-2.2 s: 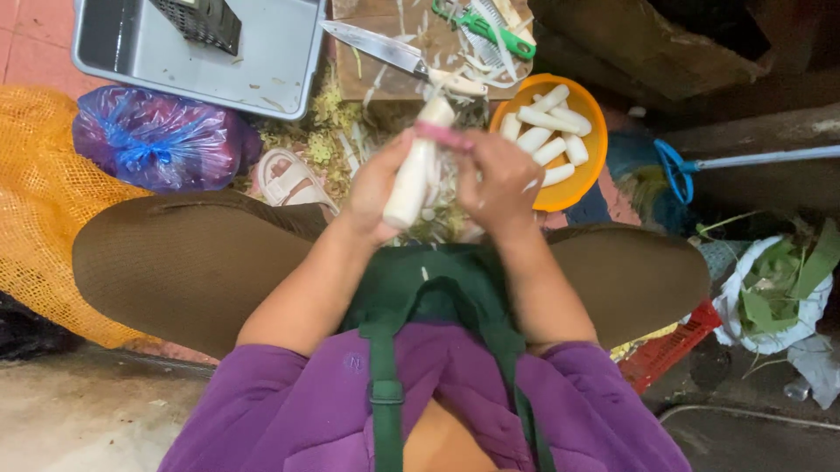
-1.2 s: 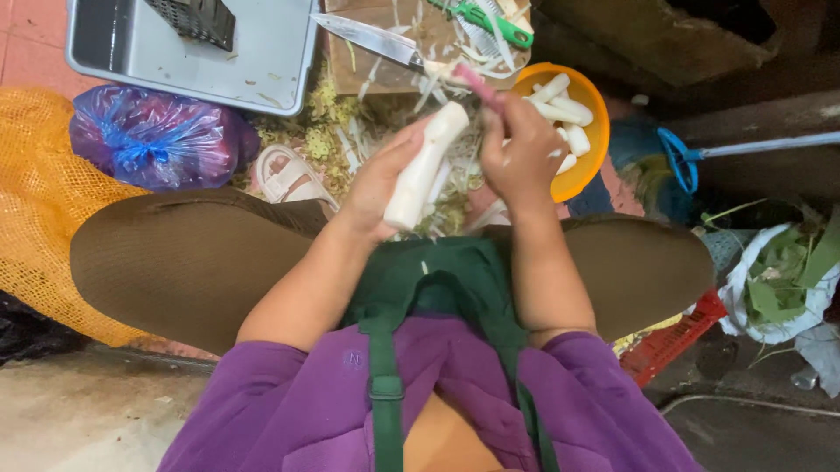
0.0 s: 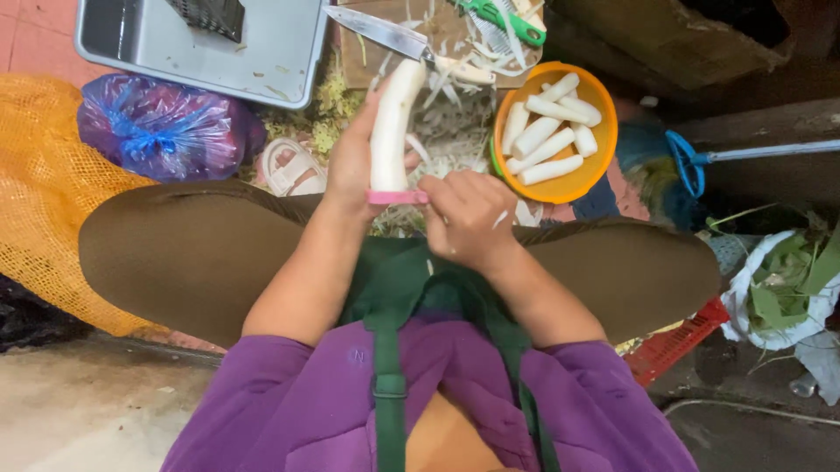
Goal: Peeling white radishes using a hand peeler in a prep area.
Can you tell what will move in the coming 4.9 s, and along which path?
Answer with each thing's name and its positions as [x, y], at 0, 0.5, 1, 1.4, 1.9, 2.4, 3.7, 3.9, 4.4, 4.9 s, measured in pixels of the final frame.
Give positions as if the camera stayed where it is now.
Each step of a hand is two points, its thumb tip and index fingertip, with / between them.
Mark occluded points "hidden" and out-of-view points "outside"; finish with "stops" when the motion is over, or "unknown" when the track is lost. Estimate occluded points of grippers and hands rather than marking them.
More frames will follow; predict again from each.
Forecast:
pink hand peeler: [407, 198] [406, 195] [450, 137] [429, 157] [504, 96] [493, 92] [443, 143] [474, 94] [509, 101] hidden
short curved white radish: [391, 128] [424, 124] [474, 150] [455, 141] [445, 149] [451, 153] [435, 150] [444, 159] [481, 160] hidden
left hand: [371, 96]/[404, 74] [367, 100]/[400, 90] [403, 119]/[433, 106] [400, 122]/[424, 99] [398, 119]/[432, 117] [404, 119]/[435, 119] [399, 113]/[432, 135] [409, 119]/[441, 156] [446, 135]/[460, 153] [468, 170]/[466, 162]
right hand: [431, 197]/[426, 187] [425, 202]/[429, 191] [464, 152]/[471, 142] [457, 159]/[461, 149] [492, 115]/[499, 109] [489, 120]/[496, 116] [469, 139]/[473, 134] [480, 126]/[482, 123] [471, 129]/[474, 130] unknown

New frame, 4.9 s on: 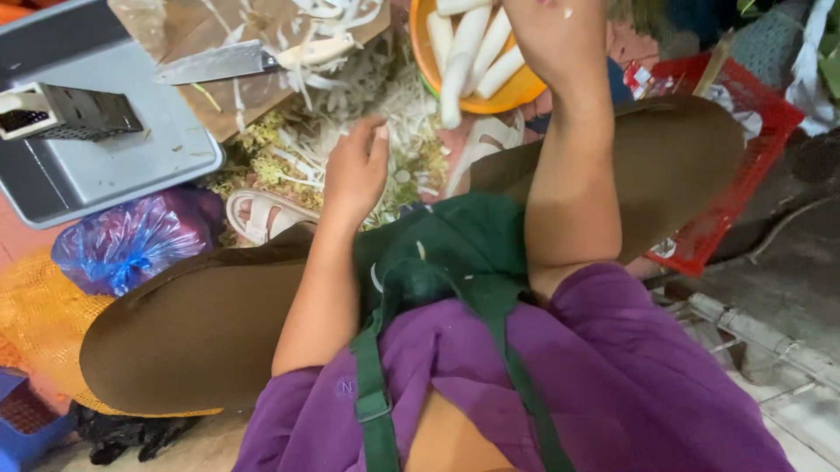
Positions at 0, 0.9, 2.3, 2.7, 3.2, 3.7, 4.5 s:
short curved white radish: hidden hidden outside [522, 6] stops
left hand: [384, 135]/[382, 124] [359, 137]/[349, 110] [426, 92]/[423, 67] [412, 104]/[408, 67] [421, 92]/[417, 62] [421, 84]/[420, 54] [451, 111]/[463, 107]

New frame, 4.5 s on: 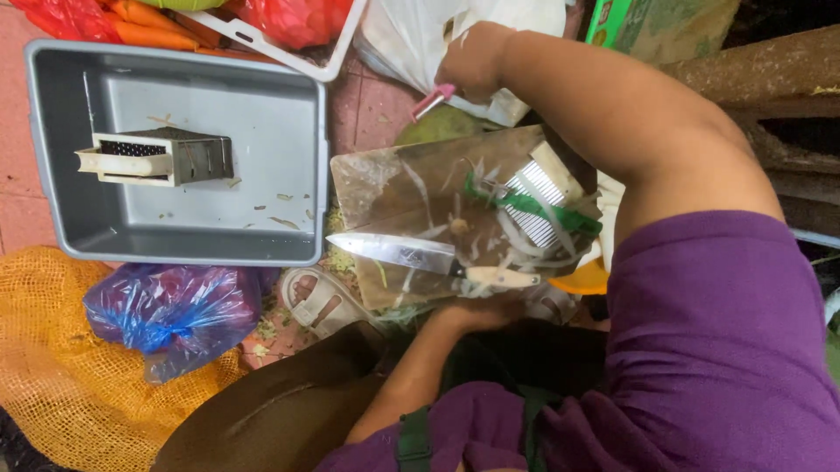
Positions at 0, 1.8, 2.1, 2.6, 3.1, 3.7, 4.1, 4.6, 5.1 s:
pink hand peeler: [436, 98] hidden [488, 293] [510, 235] stops
long tapered white radish: hidden hidden [455, 336] [388, 383] [360, 325] [366, 322] [372, 312] [393, 289] [417, 309]
kitchen knife with pale handle: [437, 258] [437, 258] [437, 258] [453, 264] [464, 301] [467, 291] [467, 283] [490, 244] [498, 244]
left hand: [523, 312]/[530, 301] [524, 360]/[504, 341] [470, 350]/[430, 307] [436, 363]/[414, 337] [390, 294]/[390, 269] [392, 290]/[389, 272] [403, 283]/[397, 260] [459, 259]/[424, 241] [475, 309]/[419, 269]

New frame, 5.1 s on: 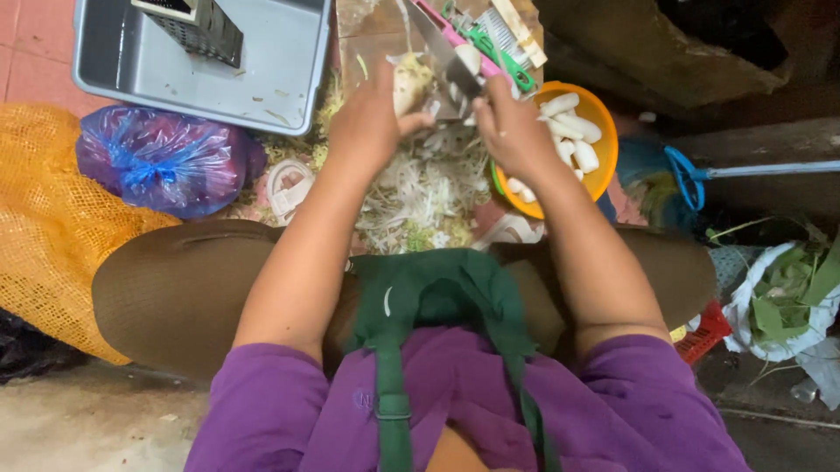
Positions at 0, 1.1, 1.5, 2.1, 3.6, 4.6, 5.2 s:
long tapered white radish: [387, 111] [392, 188] [383, 192] [396, 196] [431, 213] [415, 202] [374, 143]
kitchen knife with pale handle: [459, 75] [454, 152] [429, 147] [446, 144] [504, 125] [460, 132] [426, 71]
left hand: [434, 115]/[393, 73] [409, 167]/[389, 116] [407, 172]/[386, 131] [411, 170]/[399, 120] [443, 206]/[448, 172] [440, 205]/[430, 170] [355, 138]/[358, 103]
right hand: [477, 102]/[490, 95] [469, 171]/[472, 155] [463, 168]/[463, 156] [463, 167]/[466, 150] [478, 163]/[478, 147] [474, 149]/[465, 132] [439, 65]/[450, 19]

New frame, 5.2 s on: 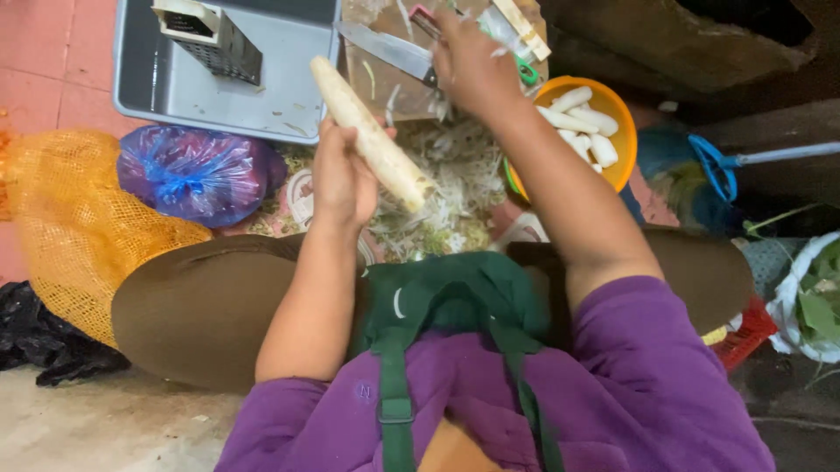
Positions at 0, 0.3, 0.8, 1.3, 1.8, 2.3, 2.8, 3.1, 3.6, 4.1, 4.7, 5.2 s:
pink hand peeler: [427, 18] [444, 23] [400, 195] [397, 194] [398, 216] [456, 108] [403, 219] [432, 143] [399, 231] [459, 100] [441, 142] [395, 237]
long tapered white radish: [370, 136] [359, 125] [362, 128] [357, 147] [381, 149] [406, 181] [389, 168] [402, 184] [387, 156] [408, 189] [408, 191] [389, 170]
kitchen knife with pale handle: [417, 63] [398, 62] stops
left hand: [351, 132]/[353, 98] [330, 113]/[365, 103] [340, 113]/[376, 112] [333, 137]/[366, 135] [358, 135]/[389, 137] [390, 162]/[418, 168] [369, 144]/[393, 131] [384, 161]/[408, 141] [368, 140]/[397, 153] [393, 170]/[414, 154] [391, 163]/[419, 158] [365, 146]/[400, 167]
right hand: [432, 57]/[439, 10] [463, 33]/[465, 22] [420, 198]/[425, 182] [420, 196]/[420, 183] [421, 218]/[419, 208] [463, 130]/[468, 118] [428, 208]/[432, 207] [449, 161]/[448, 152] [421, 225]/[423, 219] [469, 123]/[472, 114] [459, 158]/[459, 154] [421, 230]/[421, 223]

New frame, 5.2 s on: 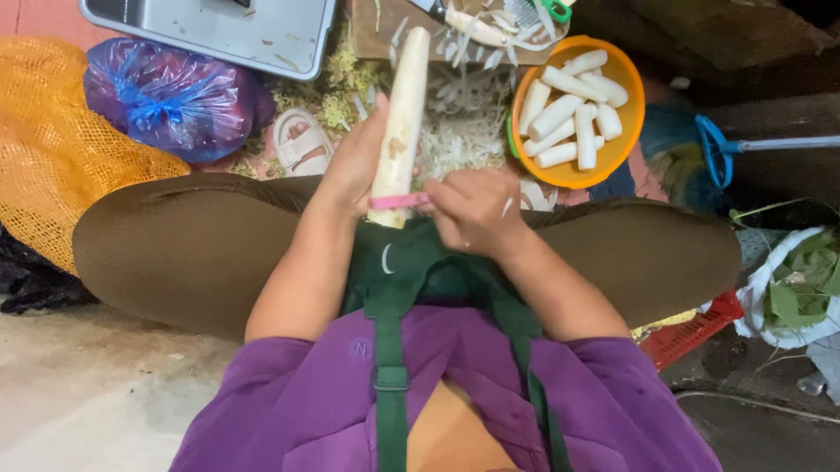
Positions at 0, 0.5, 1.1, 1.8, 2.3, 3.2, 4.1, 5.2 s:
pink hand peeler: [404, 201] [472, 95] [509, 49] [496, 77] [478, 82] [508, 72] [420, 186] [499, 68]
long tapered white radish: [400, 128] [409, 132] [419, 143] [414, 142] [423, 156] [424, 139] [415, 129] [418, 142]
left hand: [377, 98]/[411, 127] [397, 116]/[427, 112] [411, 124]/[432, 106] [406, 116]/[434, 105] [418, 129]/[442, 104] [423, 121]/[443, 94] [401, 102]/[423, 71] [408, 117]/[439, 112]
right hand: [431, 197]/[433, 189] [488, 121]/[490, 118] [507, 84]/[511, 79] [501, 105]/[508, 94] [486, 114]/[489, 103] [510, 102]/[513, 98] [450, 176]/[453, 173] [499, 99]/[504, 96]

